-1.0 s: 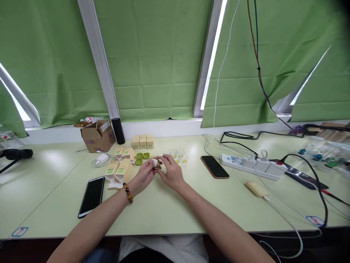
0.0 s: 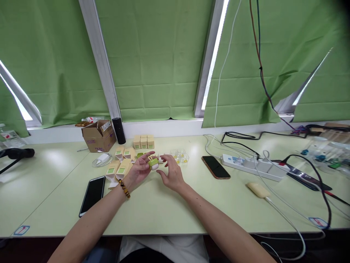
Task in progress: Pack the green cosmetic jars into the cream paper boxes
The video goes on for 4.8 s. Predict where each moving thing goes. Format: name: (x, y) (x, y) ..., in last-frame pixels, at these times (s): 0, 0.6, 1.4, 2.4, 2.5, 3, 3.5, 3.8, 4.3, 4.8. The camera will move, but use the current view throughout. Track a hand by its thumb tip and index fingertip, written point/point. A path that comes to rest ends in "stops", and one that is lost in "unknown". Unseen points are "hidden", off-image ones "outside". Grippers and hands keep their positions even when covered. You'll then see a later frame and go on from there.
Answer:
green jar lid with white insert: (154, 163) (157, 162) (162, 167) (152, 158) (153, 159) (150, 157) (150, 157) (151, 158) (150, 156) (149, 156)
clear cosmetic jar base: hidden hidden hidden (165, 162) (165, 163) (164, 163) (168, 160) (172, 158) (167, 157) (162, 161)
left hand: (150, 166)/(154, 152) (154, 163)/(153, 154) (163, 173)/(163, 161) (149, 156)/(151, 157) (149, 157)/(150, 158) (147, 156)/(147, 158) (147, 156)/(148, 156) (149, 158)/(150, 157) (148, 157)/(148, 152) (153, 160)/(149, 150)
right hand: (159, 170)/(160, 157) (160, 165)/(164, 156) (166, 158)/(161, 158) (166, 159)/(166, 163) (165, 160)/(165, 163) (163, 160)/(162, 161) (174, 159)/(173, 158) (179, 158)/(174, 153) (172, 158)/(169, 148) (163, 169)/(163, 154)

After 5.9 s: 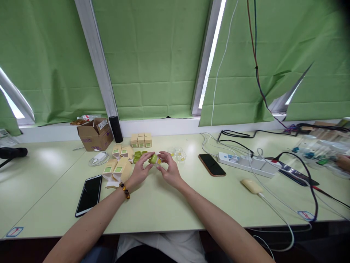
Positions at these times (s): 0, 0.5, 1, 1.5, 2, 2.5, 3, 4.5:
left hand: (154, 165)/(154, 153) (153, 161)/(149, 153) (153, 160)/(148, 152) (153, 161)/(147, 152) (154, 164)/(153, 156) (154, 164)/(154, 155) (153, 164)/(154, 154) (148, 159)/(148, 153)

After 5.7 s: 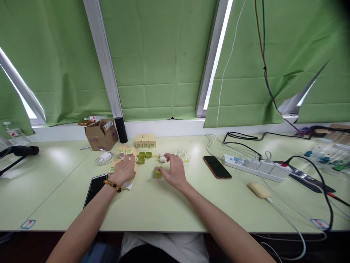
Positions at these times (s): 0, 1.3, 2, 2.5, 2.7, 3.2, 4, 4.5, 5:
cream paper box with green label: (128, 176) (160, 157) (162, 156) (156, 156) (157, 164) (158, 165) (154, 166) (154, 156) (157, 154)
left hand: (134, 172)/(133, 160) (156, 164)/(154, 156) (155, 167)/(151, 155) (156, 166)/(148, 151) (157, 168)/(153, 156) (153, 171)/(153, 171) (158, 173)/(151, 158) (149, 161)/(148, 156) (154, 165)/(153, 153)
right hand: (157, 167)/(164, 157) (166, 162)/(166, 160) (169, 161)/(171, 157) (164, 165)/(168, 155) (164, 167)/(166, 154) (167, 166)/(170, 154) (163, 170)/(166, 159) stops

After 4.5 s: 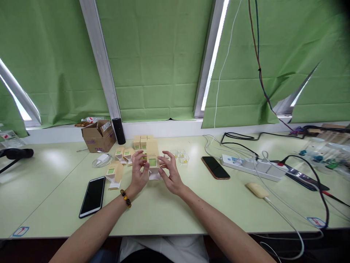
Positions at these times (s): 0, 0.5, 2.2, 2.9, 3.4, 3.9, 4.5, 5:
cream paper box with green label: (153, 157) (156, 156) (154, 157) (155, 158) (155, 158) (156, 159) (152, 154) (143, 156)
right hand: (161, 169)/(158, 159) (160, 169)/(159, 157) (159, 170)/(157, 158) (158, 168)/(157, 158) (159, 167)/(157, 159) (163, 163)/(159, 155) (156, 173)/(151, 163) (159, 174)/(156, 160)

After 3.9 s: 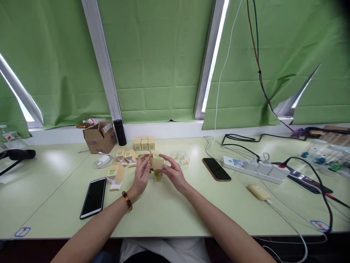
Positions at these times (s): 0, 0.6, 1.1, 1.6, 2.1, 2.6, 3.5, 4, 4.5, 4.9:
green jar lid with white insert: (158, 174) (158, 174) (157, 173) (165, 163) (169, 156) (165, 157) (159, 168) (158, 169) (157, 174) (157, 174)
clear cosmetic jar base: (158, 178) (158, 178) (157, 178) (164, 167) (165, 159) (162, 160) hidden hidden hidden hidden
cream paper box with green label: (157, 161) (153, 156) (144, 158) (152, 166) (153, 172) (154, 174) (158, 177) stops
left hand: (149, 164)/(153, 155) (156, 168)/(146, 155) (146, 163)/(137, 151) (150, 171)/(148, 156) (146, 166)/(149, 162) (152, 166)/(154, 160) (152, 171)/(156, 159) stops
right hand: (164, 165)/(160, 156) (157, 174)/(152, 165) (160, 175)/(157, 161) (165, 169)/(164, 162) (168, 159)/(170, 155) (166, 163)/(169, 155) (161, 174)/(159, 168) (163, 167)/(160, 168) (159, 171)/(158, 173) (159, 171)/(157, 171)

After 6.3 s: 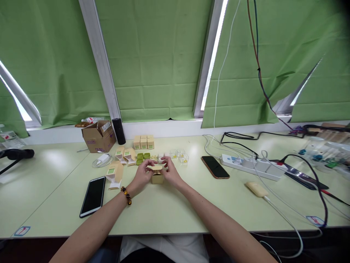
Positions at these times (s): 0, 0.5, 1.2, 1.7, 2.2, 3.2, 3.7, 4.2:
left hand: (155, 170)/(154, 167) (155, 170)/(153, 169) (152, 172)/(154, 171) (152, 174)/(153, 175) (149, 173)/(153, 175) (145, 169)/(149, 171) (148, 172)/(152, 174) (144, 163)/(146, 166)
right hand: (160, 169)/(161, 161) (163, 168)/(161, 165) (161, 173)/(161, 173) (162, 174)/(161, 175) (161, 175)/(164, 173) (169, 175)/(171, 173) (168, 174)/(165, 172) (168, 173)/(163, 163)

